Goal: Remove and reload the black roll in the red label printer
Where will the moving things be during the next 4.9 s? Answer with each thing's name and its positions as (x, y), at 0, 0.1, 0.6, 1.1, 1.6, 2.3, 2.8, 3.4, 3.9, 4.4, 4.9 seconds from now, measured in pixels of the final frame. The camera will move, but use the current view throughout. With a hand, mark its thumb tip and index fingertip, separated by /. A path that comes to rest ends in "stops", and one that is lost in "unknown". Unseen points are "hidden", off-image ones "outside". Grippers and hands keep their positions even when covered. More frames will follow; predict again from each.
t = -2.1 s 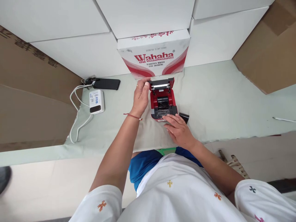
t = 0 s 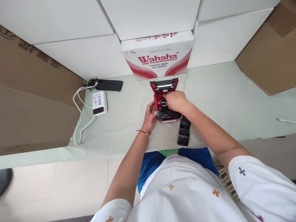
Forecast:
black roll with loose tail: (164, 104) (164, 104) (197, 119) (203, 121) stops
black roll with loose tail: (185, 129) (185, 129) (185, 129) (184, 128) (182, 108) (168, 106) (166, 104) (166, 104) hidden hidden hidden
left hand: (157, 112)/(155, 101) (157, 112)/(155, 102) (157, 112)/(156, 101) (156, 112)/(155, 102) (156, 112)/(155, 101) (156, 111)/(155, 102) (156, 111)/(155, 102) (153, 91)/(149, 81) (153, 106)/(161, 107) (158, 108)/(161, 109) (158, 112)/(146, 94)
right hand: (165, 101)/(164, 100) (163, 102)/(164, 101) (199, 114)/(198, 114) (187, 123)/(183, 119) (179, 105)/(173, 100) (169, 102)/(165, 99) (169, 124)/(162, 118) (172, 126)/(164, 120) stops

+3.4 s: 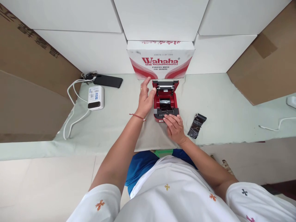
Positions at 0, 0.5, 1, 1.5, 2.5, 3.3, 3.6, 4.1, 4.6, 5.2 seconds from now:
black roll with loose tail: (198, 123) (198, 123) (198, 123) (198, 123) (198, 123) (197, 123) (196, 123) (178, 108) (166, 113) (163, 103)
black roll with loose tail: (165, 105) hidden hidden hidden (163, 107) (184, 116) stops
left hand: (155, 90)/(151, 80) (154, 104)/(160, 106) (158, 107)/(160, 108) (156, 110)/(146, 93) (138, 104)/(135, 98) (138, 105)/(136, 99) stops
right hand: (168, 126)/(162, 119) (168, 125)/(161, 119) (168, 125)/(161, 119) (168, 125)/(161, 119) (164, 105)/(164, 104) (199, 113)/(198, 110) (200, 122)/(197, 117) (178, 109)/(171, 105) (167, 112)/(160, 111) (166, 103)/(163, 99)

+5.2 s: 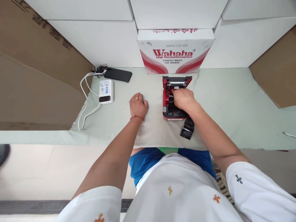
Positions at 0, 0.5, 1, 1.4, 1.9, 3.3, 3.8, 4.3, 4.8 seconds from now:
black roll with loose tail: (173, 101) (175, 102) (175, 102) (175, 102) (175, 102) (175, 102) (173, 102) (214, 122) (212, 122)
black roll with loose tail: (188, 128) (188, 128) (188, 128) (188, 128) (188, 128) (188, 128) (188, 128) (188, 128) (192, 120)
left hand: (145, 102)/(144, 95) (145, 102)/(144, 95) (158, 82)/(158, 75) (178, 90)/(180, 85) (176, 107)/(179, 105) (163, 108)/(160, 96) (162, 107)/(160, 98) (161, 104)/(163, 101) (163, 104)/(163, 101)
right hand: (175, 100)/(172, 96) (175, 125)/(167, 117) (178, 128)/(169, 119) (175, 130)/(168, 119) (175, 132)/(168, 121) (182, 104)/(177, 100) (176, 102)/(174, 99) (215, 118)/(215, 116) (194, 117)/(191, 112)

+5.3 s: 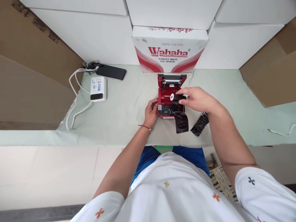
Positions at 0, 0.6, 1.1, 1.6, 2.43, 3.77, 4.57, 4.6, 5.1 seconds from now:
black roll with loose tail: (178, 103) (167, 101) (168, 101) hidden hidden hidden (188, 125) stops
left hand: (158, 104)/(158, 101) (159, 112)/(157, 103) (170, 121)/(176, 116) (169, 121)/(176, 114) (160, 105)/(148, 89) (135, 100)/(132, 93) (136, 102)/(135, 96) stops
right hand: (181, 103)/(176, 97) (170, 99)/(168, 96) (169, 80)/(166, 71) (177, 105)/(169, 106) (176, 115)/(166, 113) unknown

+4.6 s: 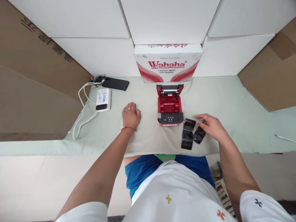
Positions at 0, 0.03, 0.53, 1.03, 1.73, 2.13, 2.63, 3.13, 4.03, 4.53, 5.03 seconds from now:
black roll with loose tail: (201, 131) (202, 129) (204, 124) (191, 119) (167, 106) (170, 110) stops
left hand: (138, 110)/(137, 104) (138, 110)/(137, 104) (138, 111)/(137, 104) (138, 111)/(138, 104) (139, 111)/(138, 105) (137, 111)/(137, 105) (153, 91)/(154, 85) (168, 109)/(172, 103) (159, 113)/(162, 100) (160, 114)/(149, 97) (160, 114)/(154, 101)
right hand: (198, 122)/(195, 119) (200, 121)/(197, 119) (209, 123)/(206, 118) (192, 117)/(187, 109) (170, 106)/(165, 102) (171, 131)/(165, 121) (172, 135)/(165, 123) (172, 135)/(166, 122) (172, 139)/(165, 130) (173, 139)/(166, 135) (172, 114)/(169, 113)

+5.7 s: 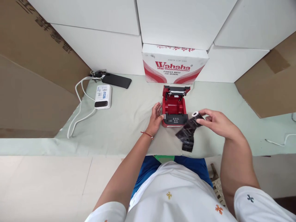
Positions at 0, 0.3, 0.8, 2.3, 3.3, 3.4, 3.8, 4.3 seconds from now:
black roll with loose tail: (194, 122) (208, 132) (214, 130) stops
black roll with loose tail: (188, 142) (188, 142) (198, 133) (174, 109) stops
left hand: (164, 114)/(159, 102) (163, 114)/(159, 102) (162, 115)/(158, 103) (173, 131)/(180, 123) (168, 115)/(165, 104) (168, 114)/(161, 100) (165, 115)/(152, 96) (165, 115)/(158, 100)
right hand: (196, 120)/(195, 118) (210, 128)/(209, 125) (192, 129)/(188, 124) (188, 92)/(183, 86) (185, 114)/(178, 112) (183, 117)/(176, 115) (178, 130)/(170, 124) (179, 122)/(174, 124)

